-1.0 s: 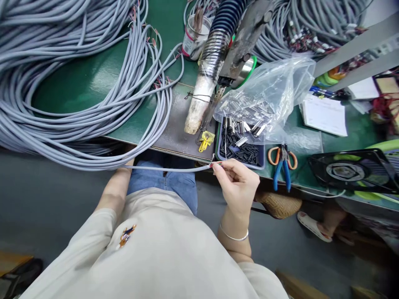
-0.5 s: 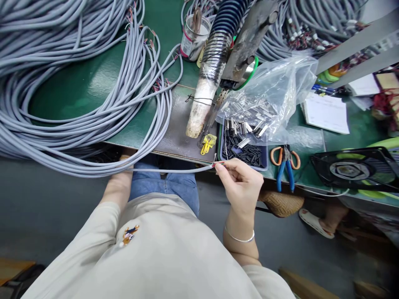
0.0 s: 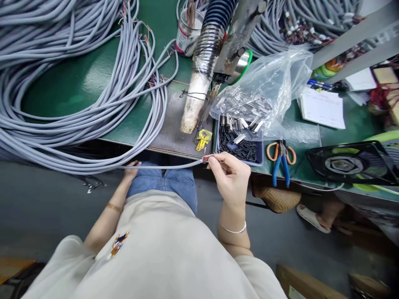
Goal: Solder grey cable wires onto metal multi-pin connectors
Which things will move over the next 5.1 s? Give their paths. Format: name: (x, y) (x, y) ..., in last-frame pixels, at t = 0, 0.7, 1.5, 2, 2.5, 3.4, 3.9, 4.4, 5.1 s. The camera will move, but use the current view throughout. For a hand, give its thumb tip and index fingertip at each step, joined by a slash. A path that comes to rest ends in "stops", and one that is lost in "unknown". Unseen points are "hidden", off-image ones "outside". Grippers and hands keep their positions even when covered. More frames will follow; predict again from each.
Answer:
grey cable with stripped wire ends: (151, 167) (147, 172) (144, 169) (139, 172) (143, 170) stops
left hand: (149, 162)/(146, 160) (201, 159)/(197, 160) (189, 163)/(193, 160) (192, 157)/(186, 156) (198, 162)/(188, 161) (194, 163)/(188, 159) (198, 164)/(189, 161) stops
right hand: (209, 157)/(205, 165) (215, 153)/(209, 151) (191, 163)/(187, 163) (202, 155)/(197, 153) (196, 156)/(194, 159) (196, 156)/(196, 159) (195, 157)/(196, 159) (196, 157)/(196, 160) (196, 159)/(195, 162)

